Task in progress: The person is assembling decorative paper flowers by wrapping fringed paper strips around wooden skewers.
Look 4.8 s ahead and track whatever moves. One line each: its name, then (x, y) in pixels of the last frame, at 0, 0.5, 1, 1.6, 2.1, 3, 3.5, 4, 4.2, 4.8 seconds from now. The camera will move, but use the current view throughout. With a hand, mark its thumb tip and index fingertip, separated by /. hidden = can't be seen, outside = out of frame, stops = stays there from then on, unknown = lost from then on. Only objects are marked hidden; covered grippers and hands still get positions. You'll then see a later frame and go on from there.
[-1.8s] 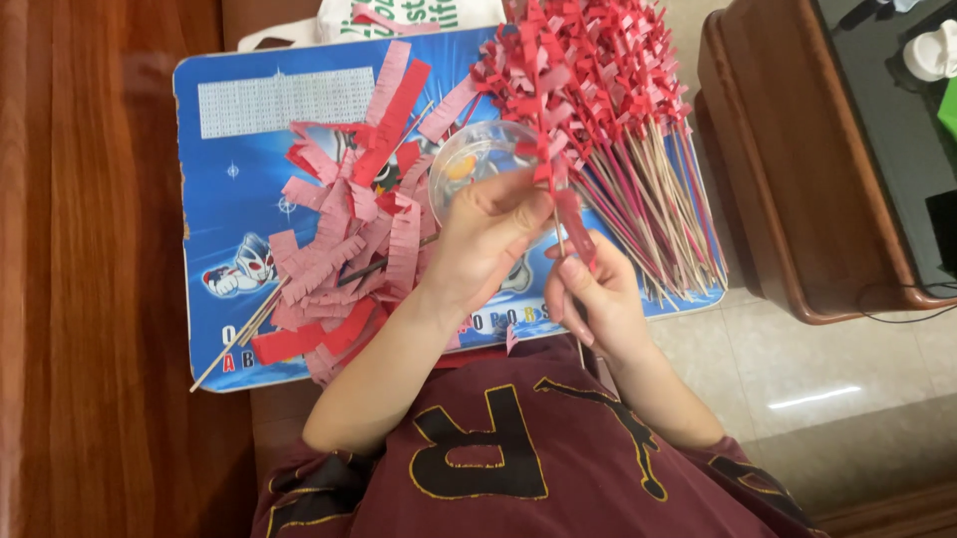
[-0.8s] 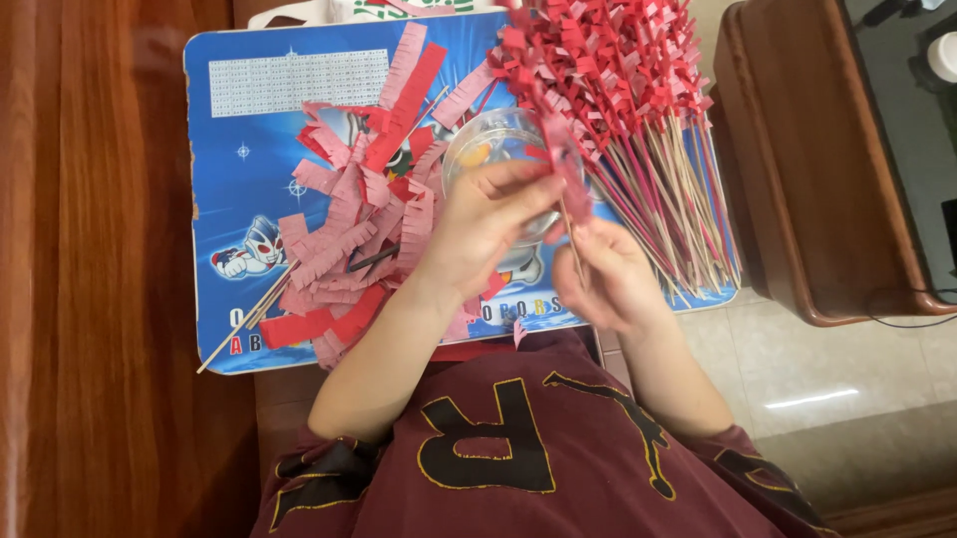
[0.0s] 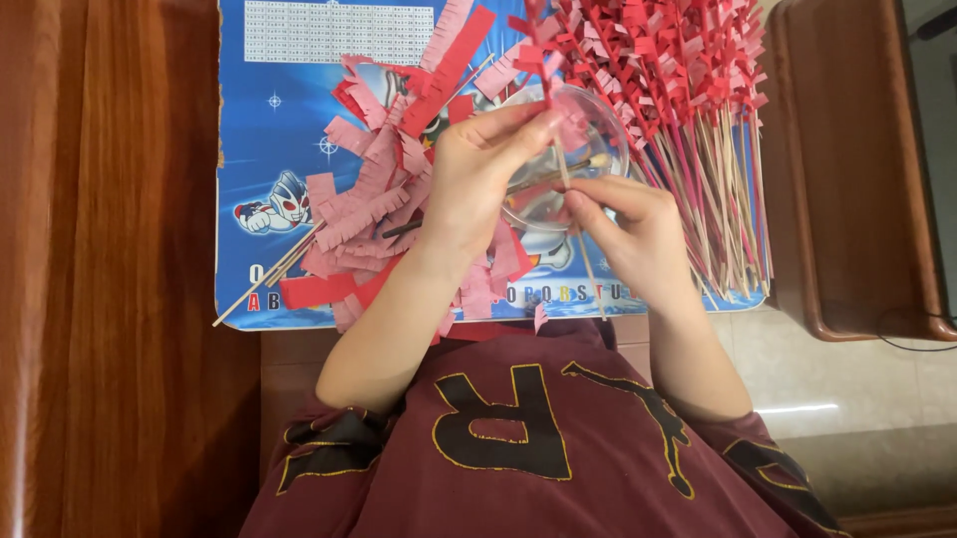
skewer wrapped with red fringed paper: (552, 112) (526, 112) (554, 120) (553, 121) (550, 104) (551, 113) (543, 110) (547, 114) (556, 117) (571, 127)
left hand: (546, 125)/(557, 108) (520, 113)/(525, 103) (547, 124)/(552, 115) (549, 132)/(556, 122) (550, 135)/(557, 126) (551, 138)/(557, 131) (539, 124)/(547, 108) (542, 124)/(557, 114) (545, 132)/(565, 121) (569, 166)/(592, 148)
right hand: (573, 199)/(562, 188) (590, 161)/(577, 119) (634, 180)/(610, 142) (656, 216)/(658, 181) (856, 344)/(902, 305) (834, 298)/(880, 252) (606, 221)/(625, 182) (583, 220)/(588, 218) (587, 229)/(582, 237) (624, 237)/(610, 279)

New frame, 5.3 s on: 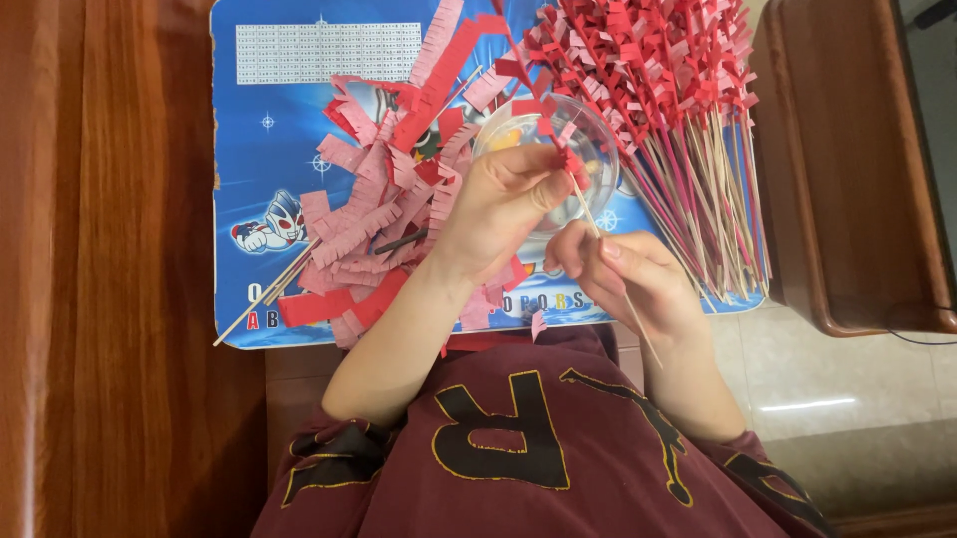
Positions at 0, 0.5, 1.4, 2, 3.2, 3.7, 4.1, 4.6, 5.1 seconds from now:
skewer wrapped with red fringed paper: (558, 146) (557, 151) (557, 155) (567, 141) (761, 102) (732, 114) hidden hidden hidden
bare wooden skewer: hidden hidden hidden hidden hidden hidden hidden (329, 209) (317, 162)
left hand: (565, 182)/(580, 169) (562, 179)/(574, 165) (559, 195)/(572, 184) (561, 173)/(573, 159) (439, 118)/(478, 97) (387, 108)/(422, 78) (318, 196)/(306, 180) (273, 276)/(268, 269) (223, 228)/(221, 221)
right hand: (618, 250)/(625, 299) (624, 237)/(640, 293) (618, 238)/(635, 294) (611, 250)/(613, 299) (746, 177)/(737, 172) (699, 172)/(739, 133) (728, 209)/(742, 180) (638, 209)/(635, 184) (602, 200)/(600, 177)

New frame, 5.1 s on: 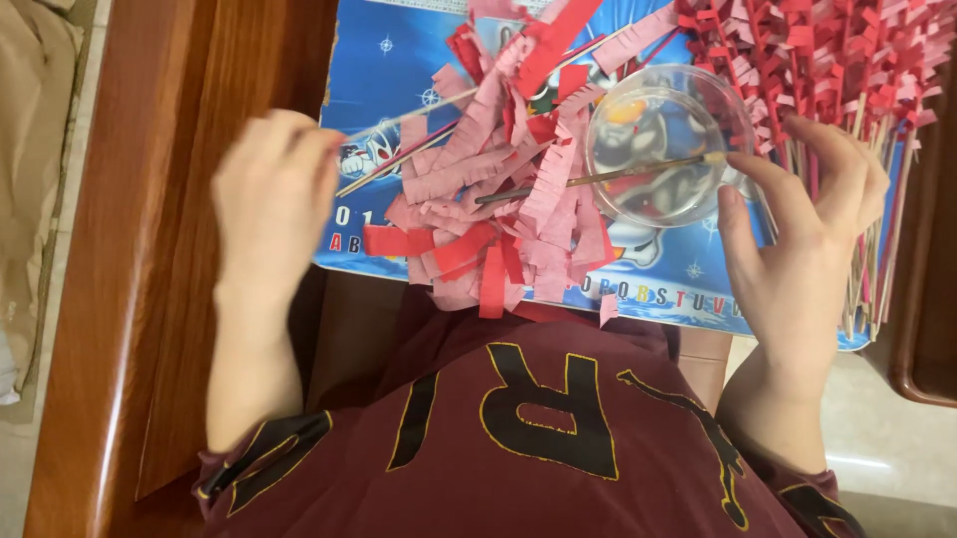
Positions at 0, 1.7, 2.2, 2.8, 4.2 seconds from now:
bare wooden skewer: (434, 106) (857, 32) (923, 178) (919, 268) (870, 112)
red and pink fringed paper strip: (555, 37) (555, 37) (513, 9) (524, 5) (760, 128)
right hand: (730, 204)/(736, 178) (684, 69)/(694, 38) (731, 125)/(729, 108) (744, 148)/(740, 119) (827, 195)/(865, 139)

